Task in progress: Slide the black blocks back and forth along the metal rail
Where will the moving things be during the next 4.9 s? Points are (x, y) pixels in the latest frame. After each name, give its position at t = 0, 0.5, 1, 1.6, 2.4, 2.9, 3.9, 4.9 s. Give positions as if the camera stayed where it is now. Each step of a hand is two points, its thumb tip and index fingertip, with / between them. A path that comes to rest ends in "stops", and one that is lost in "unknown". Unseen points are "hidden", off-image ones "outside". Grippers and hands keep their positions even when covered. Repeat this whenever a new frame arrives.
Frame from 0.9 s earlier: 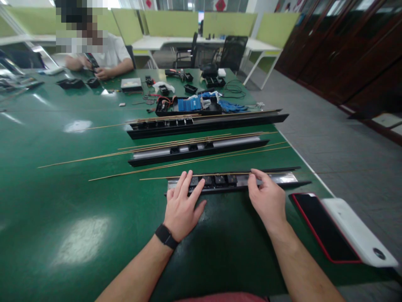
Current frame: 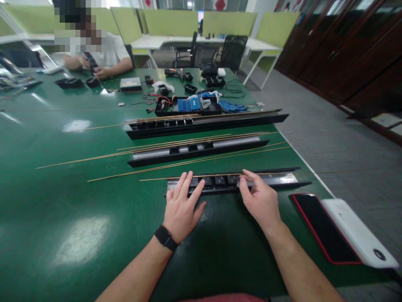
right hand: (242, 179)/(243, 169) (232, 185)/(238, 170) (225, 197)/(220, 186) (217, 198)/(213, 188) (229, 186)/(235, 184) (230, 184)/(239, 186) (231, 182)/(240, 190) (220, 184)/(226, 184)

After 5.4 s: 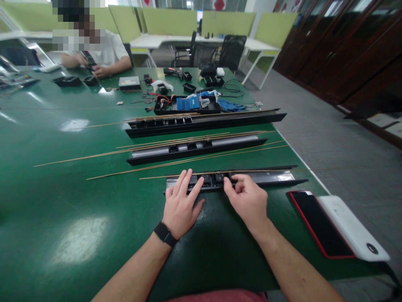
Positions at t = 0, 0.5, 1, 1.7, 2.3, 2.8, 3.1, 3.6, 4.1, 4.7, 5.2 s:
left hand: (201, 199)/(203, 179) (200, 198)/(202, 178) (201, 198)/(202, 178) (200, 198)/(203, 179) (199, 196)/(199, 179) (199, 197)/(200, 179) (199, 197)/(201, 181) (202, 198)/(205, 181) (201, 197)/(204, 180) (202, 196)/(204, 179) (206, 190)/(203, 173)
right hand: (227, 179)/(232, 178) (247, 170)/(250, 167) stops

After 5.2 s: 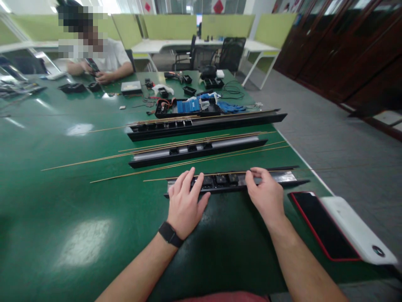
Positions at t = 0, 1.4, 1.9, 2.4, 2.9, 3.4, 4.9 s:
left hand: (206, 192)/(203, 175) (205, 200)/(206, 185) (209, 202)/(208, 184) (209, 202)/(209, 183) stops

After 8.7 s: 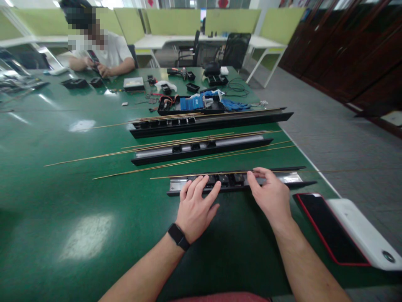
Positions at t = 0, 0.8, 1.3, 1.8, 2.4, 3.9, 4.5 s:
right hand: (249, 172)/(253, 169) (246, 174)/(253, 168) (246, 174)/(252, 167) (244, 174)/(253, 166) (236, 181)/(242, 168) (230, 185)/(232, 178) (227, 185)/(227, 180)

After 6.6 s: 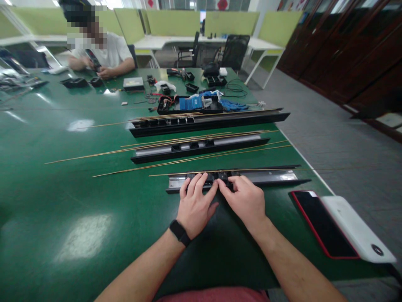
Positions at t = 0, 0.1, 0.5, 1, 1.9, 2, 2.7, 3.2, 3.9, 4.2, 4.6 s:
left hand: (216, 201)/(218, 182) (216, 201)/(218, 182) (217, 202)/(218, 183) (217, 203)/(218, 182) (225, 198)/(226, 179) (225, 198)/(226, 177) (224, 198)/(226, 178) stops
right hand: (222, 181)/(228, 181) (227, 180)/(231, 180) (234, 177)/(241, 177) (233, 177)/(241, 184) (248, 168)/(252, 165) (247, 168)/(251, 166) (249, 167)/(252, 167) (251, 167)/(254, 168) stops

